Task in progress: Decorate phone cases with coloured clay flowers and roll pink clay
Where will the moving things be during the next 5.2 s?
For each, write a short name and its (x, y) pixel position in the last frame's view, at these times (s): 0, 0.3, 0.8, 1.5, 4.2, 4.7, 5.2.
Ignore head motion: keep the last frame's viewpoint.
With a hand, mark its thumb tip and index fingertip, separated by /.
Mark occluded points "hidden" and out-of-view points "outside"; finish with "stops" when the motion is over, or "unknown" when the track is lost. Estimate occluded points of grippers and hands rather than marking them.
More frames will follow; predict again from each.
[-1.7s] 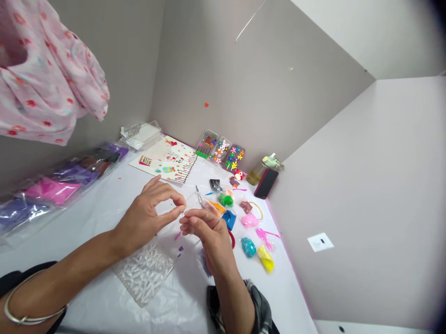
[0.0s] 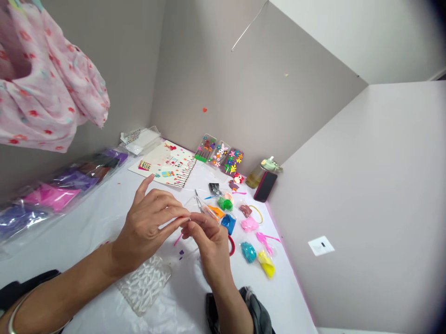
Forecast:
clear plain phone case: (199, 212) (199, 213) (197, 216) (198, 214) (176, 238) (175, 237) (179, 229)

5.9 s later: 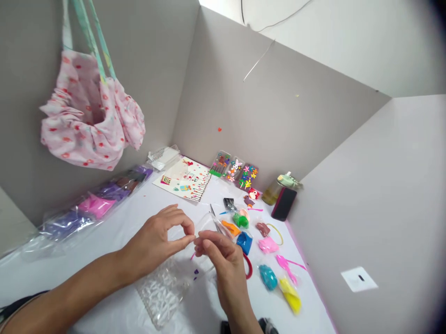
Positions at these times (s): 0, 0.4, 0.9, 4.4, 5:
clear plain phone case: (201, 237) (197, 239) (199, 236) (189, 242) (190, 241)
left hand: (191, 231)/(188, 236) (161, 153)/(160, 156) (160, 147)/(159, 148) unknown
right hand: (204, 238)/(198, 235) (208, 234)/(204, 232) (208, 234)/(202, 233) (190, 246)/(187, 243) (193, 246)/(188, 243)

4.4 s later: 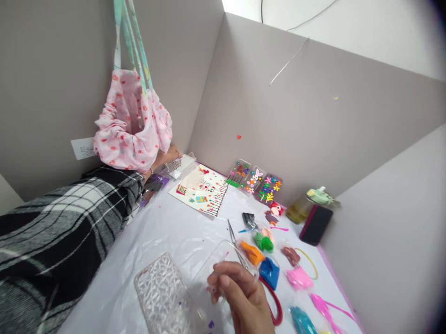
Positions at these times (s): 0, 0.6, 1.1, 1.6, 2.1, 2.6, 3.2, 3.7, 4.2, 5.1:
clear plain phone case: (217, 269) (219, 268) (249, 256) (264, 250) (243, 245) (244, 247) (238, 250) (233, 263) (240, 255) (235, 247)
right hand: (221, 274)/(215, 270) (223, 275)/(215, 269) (240, 259)/(232, 255) (253, 253)/(247, 249) (240, 261)/(233, 258) (239, 266)/(234, 264) (233, 266)/(226, 264) (238, 265)/(232, 260) (237, 264)/(230, 259) (250, 262)/(242, 257)

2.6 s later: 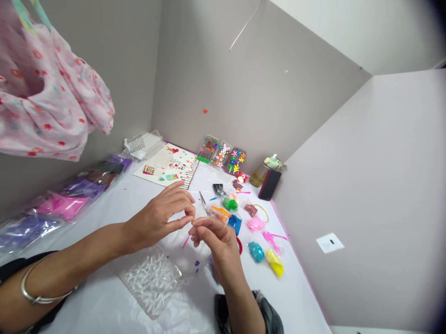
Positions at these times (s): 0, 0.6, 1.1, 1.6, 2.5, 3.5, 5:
clear plain phone case: (202, 212) (198, 215) (193, 226) (198, 218) (193, 213) (188, 211) (189, 213)
left hand: (193, 214)/(191, 221) (189, 217)/(187, 223) (180, 193)/(179, 197) (194, 214)/(188, 213) (196, 211)/(192, 221) (195, 210)/(196, 216) (196, 213)/(197, 223)
right hand: (197, 227)/(193, 226) (193, 228)/(187, 227) (197, 226)/(192, 224) (195, 226)/(190, 223) (205, 222)/(200, 220) (200, 221)/(196, 221) (195, 223)/(193, 222)

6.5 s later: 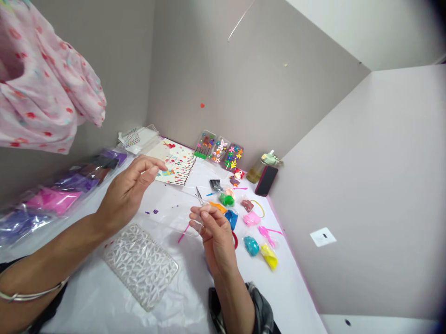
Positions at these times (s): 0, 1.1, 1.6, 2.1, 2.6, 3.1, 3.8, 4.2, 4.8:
clear plain phone case: (176, 204) (181, 199) stops
left hand: (156, 165)/(162, 173) (191, 204)/(196, 207) (190, 206)/(194, 197) (188, 205)/(193, 189) (187, 200)/(194, 187) (187, 191)/(194, 185) (188, 195)/(194, 187) (187, 195)/(184, 201) (187, 196)/(192, 194)
right hand: (201, 210)/(203, 212) (200, 211)/(195, 214) (196, 214)/(192, 214) stops

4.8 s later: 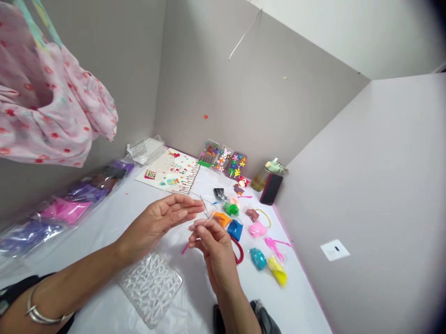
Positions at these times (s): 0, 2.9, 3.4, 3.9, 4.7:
clear plain phone case: (185, 207) (161, 231) (161, 237) (148, 236) (147, 237)
right hand: (198, 224)/(195, 225) (178, 244)/(178, 242) (183, 242)/(183, 240) (174, 246)/(174, 248) (174, 248)/(174, 252)

